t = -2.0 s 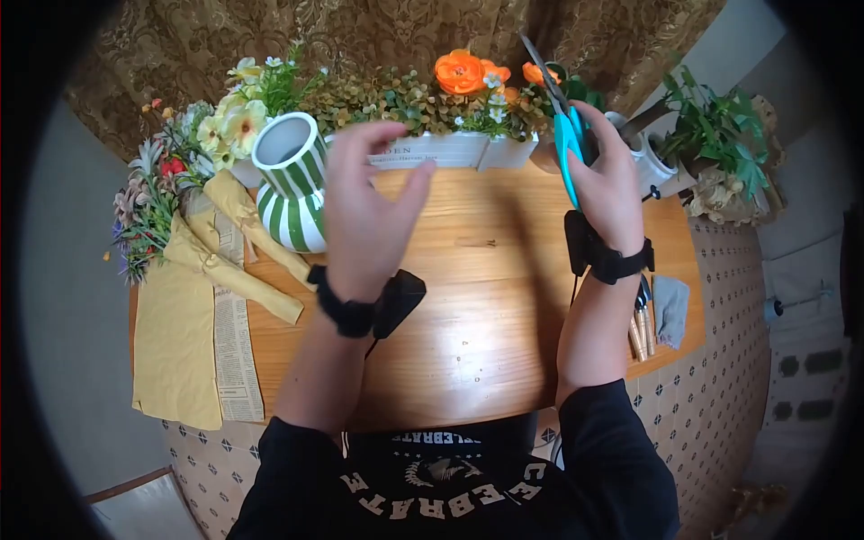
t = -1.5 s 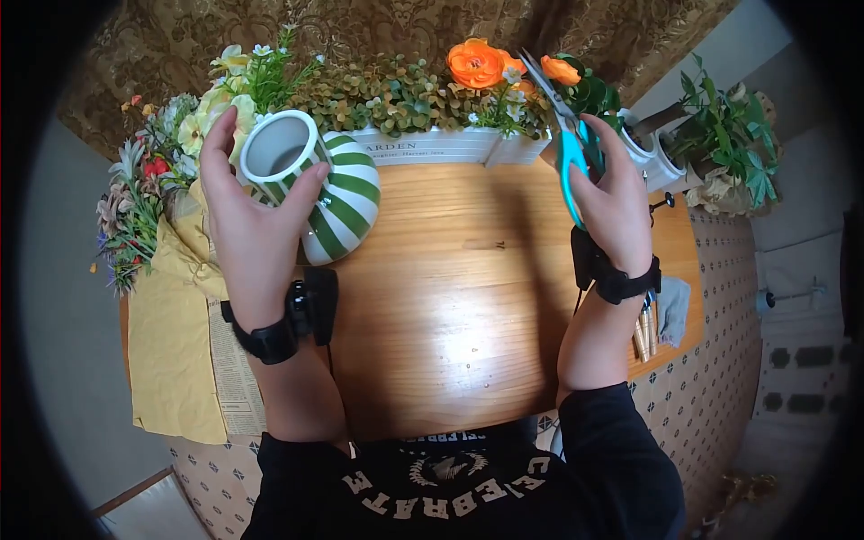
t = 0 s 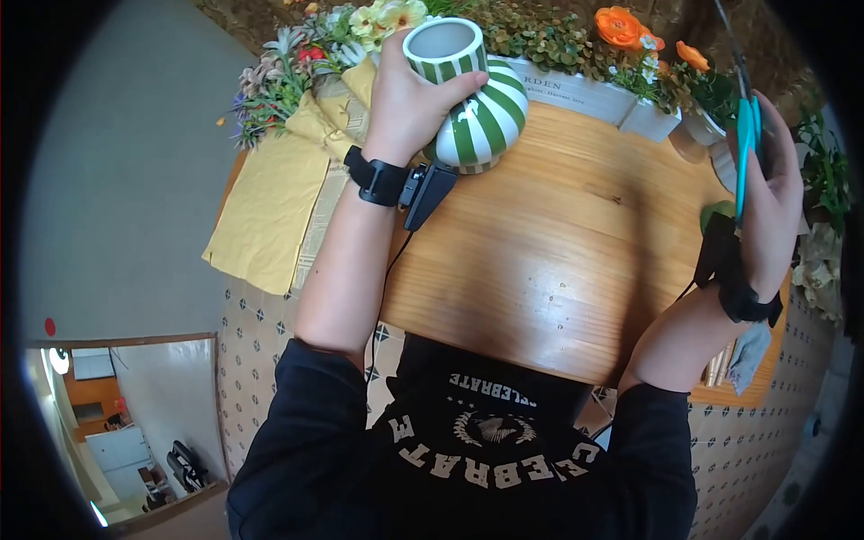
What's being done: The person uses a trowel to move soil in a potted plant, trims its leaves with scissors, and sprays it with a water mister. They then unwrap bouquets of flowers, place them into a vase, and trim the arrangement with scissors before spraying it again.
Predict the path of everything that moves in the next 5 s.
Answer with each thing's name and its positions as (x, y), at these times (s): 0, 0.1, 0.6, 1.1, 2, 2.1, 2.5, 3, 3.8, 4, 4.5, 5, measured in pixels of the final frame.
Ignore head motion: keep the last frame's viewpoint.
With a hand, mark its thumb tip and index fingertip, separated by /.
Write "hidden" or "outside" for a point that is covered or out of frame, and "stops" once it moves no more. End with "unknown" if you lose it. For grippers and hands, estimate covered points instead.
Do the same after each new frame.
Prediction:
green and white striped vase: (470, 101) (453, 103) (259, 161) (268, 167) (287, 175) stops
teal-handled scissors: (747, 111) (751, 113) (756, 118) (755, 117) (758, 121) (759, 121) (756, 132) (742, 127) (723, 216) (708, 146) (664, 146) (685, 158)
left hand: (482, 80)/(420, 36) (452, 77)/(399, 37) (232, 139)/(198, 135) (247, 148)/(217, 148) (267, 163)/(229, 152) (269, 166)/(227, 152) (239, 212)/(207, 203) (354, 240)/(353, 227) (573, 210)/(576, 208) (572, 214)/(576, 213) stops
right hand: (742, 136)/(753, 96) (747, 139)/(757, 100) (751, 145)/(761, 103) (753, 152)/(761, 103) (755, 153)/(763, 104) (756, 152)/(766, 102) (755, 152)/(761, 105) (738, 158)/(742, 105) (713, 228)/(722, 208) (716, 165)/(695, 138) (659, 165)/(652, 134) (668, 181)/(694, 150)

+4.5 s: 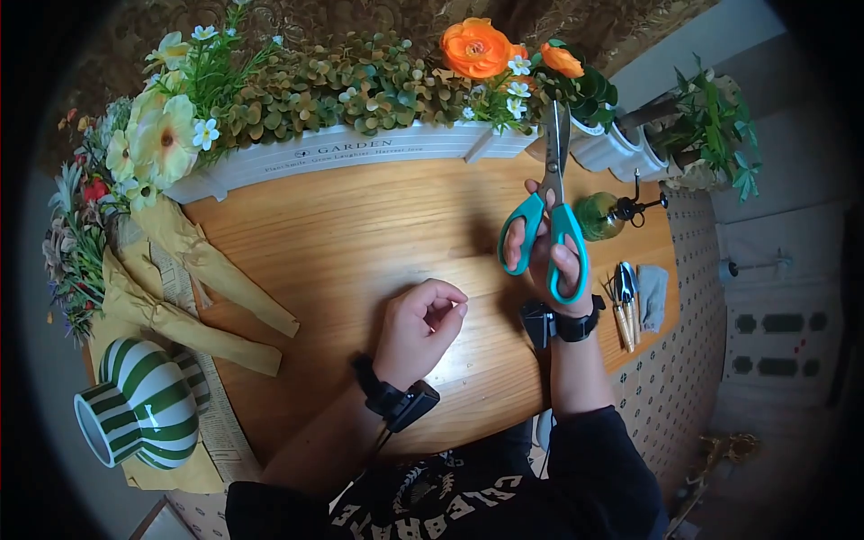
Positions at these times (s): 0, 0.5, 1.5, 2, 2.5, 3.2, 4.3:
teal-handled scissors: (553, 205) (566, 193) (546, 190) (566, 187) (579, 182) (552, 191) (524, 198)
right hand: (559, 244)/(528, 183) (551, 224)/(576, 180) (536, 229)/(565, 182) (551, 220)/(581, 183) (561, 220)/(592, 183) (548, 226)/(570, 184) (524, 235)/(542, 187)

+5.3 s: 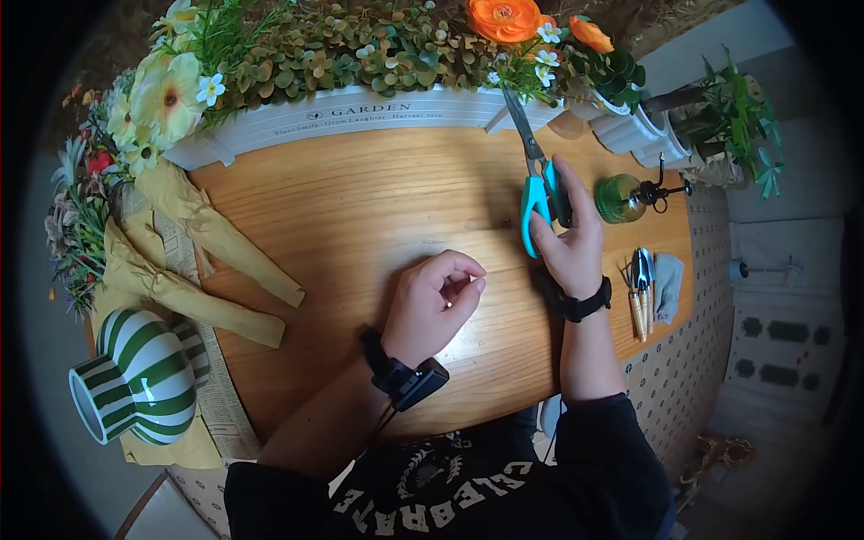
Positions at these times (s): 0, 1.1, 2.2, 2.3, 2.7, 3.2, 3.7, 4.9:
teal-handled scissors: (537, 173) (537, 169) outside outside outside (181, 16) (183, 4) (114, 55)
left hand: (473, 283)/(477, 278) (476, 283)/(477, 277) (477, 283)/(470, 278) (475, 281)/(466, 277) (475, 276)/(465, 273) (471, 272)/(461, 273) (473, 272)/(456, 285) (473, 271)/(459, 281)
right hand: (534, 213)/(557, 161) (528, 216)/(558, 157) outside outside outside (207, 16)/outside outside (111, 57)/(116, 31)

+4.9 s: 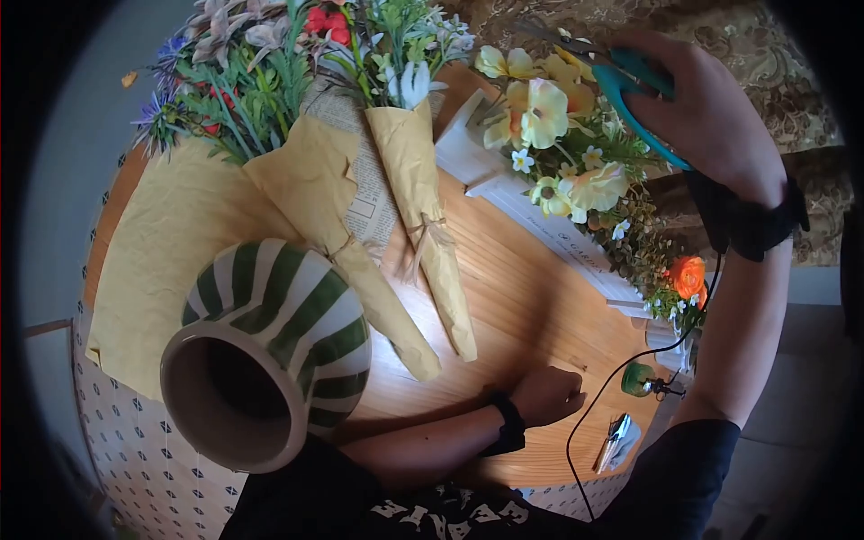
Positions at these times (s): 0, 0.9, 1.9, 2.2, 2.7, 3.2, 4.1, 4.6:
teal-handled scissors: (610, 70) (528, 87) (656, 335) (664, 315) (668, 312) (660, 305) (656, 299) (635, 303)
right hand: (632, 93)/(626, 50) (573, 107)/(555, 55) (642, 373)/(676, 330) (651, 345)/(682, 313) (659, 340)/(683, 308) (652, 336)/(674, 303) (644, 335)/(670, 296) (630, 345)/(656, 298)

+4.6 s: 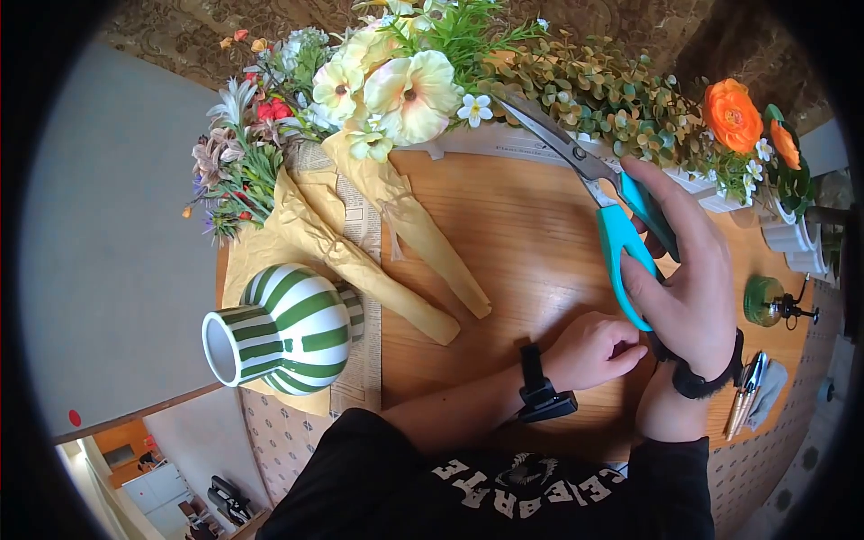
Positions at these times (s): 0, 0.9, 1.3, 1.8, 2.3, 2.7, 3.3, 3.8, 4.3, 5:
teal-handled scissors: (605, 189) (605, 187) (605, 183) (633, 183) (669, 168) (713, 186) (729, 201) (637, 231) (615, 210) (573, 233)
left hand: (640, 351)/(627, 353) (639, 352)/(625, 353) (639, 352)/(627, 353) (638, 352)/(636, 349) (631, 350)/(637, 341) (633, 363)/(638, 352) (636, 373)/(643, 358) (616, 383)/(624, 366) (634, 370)/(642, 353) (632, 362)/(640, 343)
right hand: (635, 257)/(638, 166) (649, 256)/(637, 172) (650, 253)/(641, 171) (652, 255)/(639, 167) (760, 233)/(600, 177) (722, 267)/(662, 187) (756, 251)/(656, 157) (652, 315)/(576, 236) (633, 252)/(565, 217) (593, 298)/(537, 256)

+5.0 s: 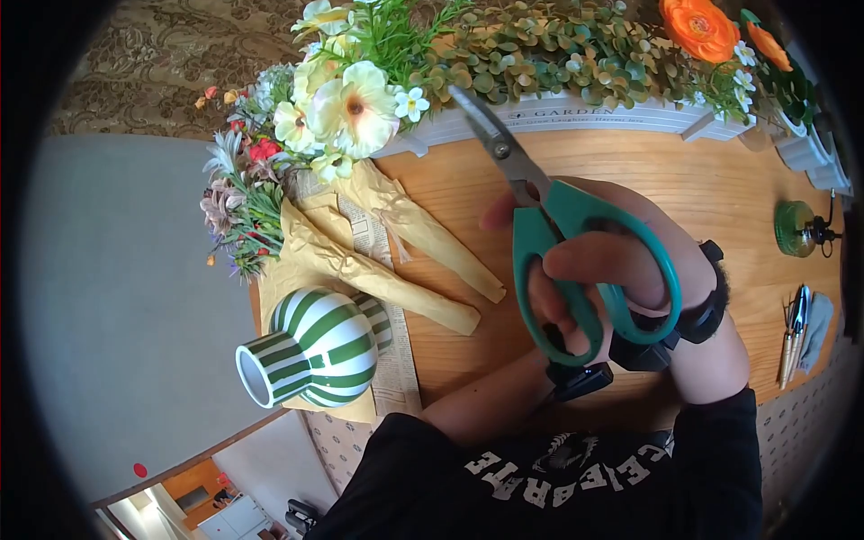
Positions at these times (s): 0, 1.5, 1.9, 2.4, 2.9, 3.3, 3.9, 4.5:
teal-handled scissors: (537, 200) (574, 190) (717, 221) (743, 285) (704, 287) (765, 199) (796, 158) (767, 201)
left hand: (660, 322)/(666, 300) (657, 306)/(665, 281) (657, 292)/(664, 266) (683, 337)/(678, 256) (684, 368)/(697, 279) (757, 270)/(757, 181) (795, 214)/(790, 130) (760, 238)/(766, 182)
right hand: (566, 268)/(512, 232) (558, 302)/(523, 208) (671, 304)/(703, 213) (708, 336)/(742, 277) (762, 286)/(743, 259) (766, 215)/(759, 227) (750, 228)/(741, 235) (755, 234)/(745, 238)

